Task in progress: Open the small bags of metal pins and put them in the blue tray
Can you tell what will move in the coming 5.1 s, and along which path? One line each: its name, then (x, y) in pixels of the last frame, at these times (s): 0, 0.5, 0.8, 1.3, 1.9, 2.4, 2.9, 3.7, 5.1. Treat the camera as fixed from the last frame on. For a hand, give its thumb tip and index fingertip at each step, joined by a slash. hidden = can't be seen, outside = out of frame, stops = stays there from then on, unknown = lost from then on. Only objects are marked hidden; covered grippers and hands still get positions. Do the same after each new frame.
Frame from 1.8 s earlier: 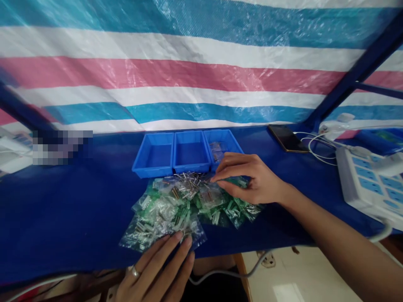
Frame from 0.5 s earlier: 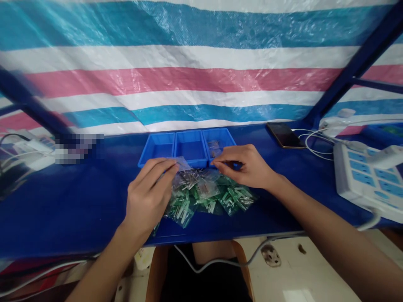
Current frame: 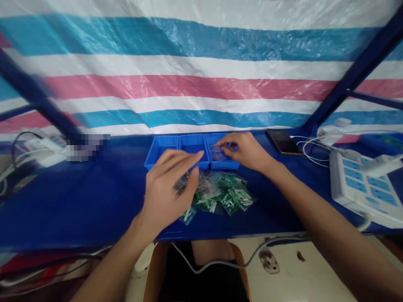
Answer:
small clear bag of metal pins: (178, 175) (173, 182) (173, 182) hidden hidden hidden hidden hidden hidden
left hand: (196, 167)/(208, 157) (169, 105)/(177, 105) (163, 141)/(171, 143) (181, 165)/(187, 158) (180, 165)/(186, 164) stops
right hand: (220, 150)/(213, 151) (207, 162)/(207, 156) (218, 156)/(212, 156) (220, 159)/(216, 160) (217, 151)/(211, 155) (217, 155)/(213, 155) (220, 158)/(213, 158) (220, 157)/(221, 156) (184, 173)/(184, 171)

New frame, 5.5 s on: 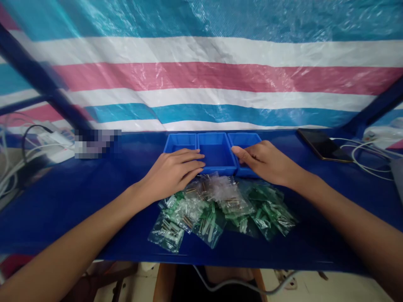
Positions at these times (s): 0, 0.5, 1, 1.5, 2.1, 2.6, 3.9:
small clear bag of metal pins: (219, 186) (219, 186) (219, 186) (219, 186) (219, 186) (219, 186) (222, 158)
left hand: (203, 169)/(206, 166) (203, 169)/(206, 168) (203, 168)/(207, 166) (199, 160)/(202, 156) (206, 171)/(207, 157) (205, 170)/(207, 159) (201, 163)/(226, 142)
right hand: (229, 149)/(248, 171) (231, 145)/(245, 169) (228, 148)/(257, 167) (223, 134)/(245, 155) (227, 158)/(228, 162) (227, 160)/(229, 165) (230, 161)/(229, 152)

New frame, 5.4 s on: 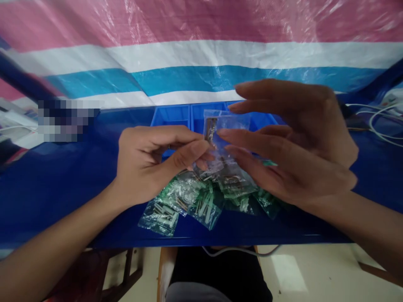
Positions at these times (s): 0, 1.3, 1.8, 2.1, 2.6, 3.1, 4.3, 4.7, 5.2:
small clear bag of metal pins: (218, 134) (217, 139) (221, 146) (213, 150) (230, 136) (220, 137) hidden hidden hidden
left hand: (206, 144)/(215, 151) (194, 139)/(203, 137) (200, 149)/(221, 130) (197, 140)/(203, 141) (199, 151)/(237, 114) (205, 142)/(208, 148) (192, 136)/(196, 136) (196, 139)/(199, 133) (197, 141)/(199, 136)
right hand: (231, 141)/(220, 145) (214, 173)/(207, 143) (229, 150)/(236, 122) (227, 167)/(230, 140) (241, 125)/(252, 121) (237, 130)/(234, 131) (232, 121)/(227, 122) (233, 120)/(227, 123) (233, 123)/(227, 123)

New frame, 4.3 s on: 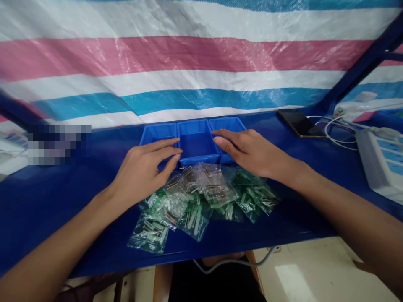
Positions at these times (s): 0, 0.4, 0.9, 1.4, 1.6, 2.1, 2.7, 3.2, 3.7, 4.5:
small clear bag of metal pins: (209, 176) (209, 176) (209, 176) (205, 182) (202, 178) (203, 168) (200, 156) (201, 152) (206, 146) (228, 142)
left hand: (178, 155)/(183, 154) (182, 157)/(185, 151) (183, 159)/(186, 154) (183, 160)/(187, 155) (181, 157)/(187, 155) (175, 152)/(188, 141) (184, 164)/(195, 150) (184, 157)/(191, 158) (185, 154)/(190, 172) (172, 145)/(172, 161)
right hand: (212, 139)/(210, 138) (212, 139)/(210, 140) (213, 142)/(210, 140) (204, 182)/(186, 178) (201, 185)/(191, 180) (204, 162)/(192, 170) (208, 164)/(204, 164) (213, 160)/(204, 145) (214, 149)/(208, 151) (222, 132)/(227, 142)

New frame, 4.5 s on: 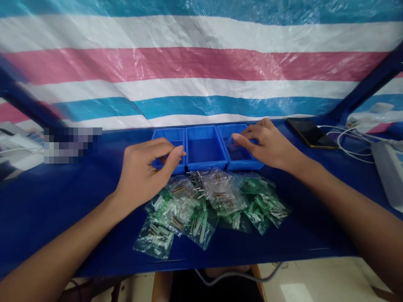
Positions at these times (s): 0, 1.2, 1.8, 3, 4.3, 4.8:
small clear bag of metal pins: (220, 185) (220, 185) (217, 183) (212, 176) (210, 158) (212, 178)
left hand: (184, 148)/(183, 164) (193, 164)/(198, 166) (192, 159)/(199, 163) (190, 171)/(212, 163) (192, 163)/(200, 156) (201, 166)/(198, 189)
right hand: (232, 138)/(236, 148) (218, 177)/(212, 177) (213, 180)/(204, 182) (220, 168)/(213, 170) (227, 170)/(220, 151) (220, 166)/(214, 169)

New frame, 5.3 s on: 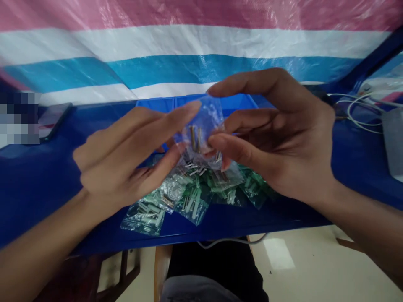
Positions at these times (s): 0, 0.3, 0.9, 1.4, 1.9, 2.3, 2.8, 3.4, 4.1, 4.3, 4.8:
small clear bag of metal pins: (203, 130) (179, 110) (234, 106) (229, 115) (229, 115) (229, 115) (229, 115) (229, 115) (229, 115) (229, 115) hidden
small clear bag of metal pins: hidden (205, 156) (205, 156) (205, 156) (205, 156) (205, 156) (205, 156) (211, 135) (206, 148) (201, 156) (210, 116)
left hand: (185, 144)/(185, 107) (177, 115)/(182, 137) (164, 83)/(176, 115) (147, 94)/(165, 114) (147, 95)/(165, 116) (161, 115)/(168, 131) (177, 135)/(181, 128) (181, 137)/(190, 113) (175, 139)/(195, 116) (173, 136)/(196, 116) (180, 143)/(205, 111)
right hand: (211, 143)/(213, 105) (207, 147)/(194, 116) (238, 90)/(239, 90) (240, 109)/(228, 102) (235, 107)/(225, 109) (223, 107)/(229, 121) (213, 127)/(207, 104) (226, 126)/(201, 133) (206, 152)/(212, 165) (208, 154)/(209, 170) (224, 112)/(227, 93)

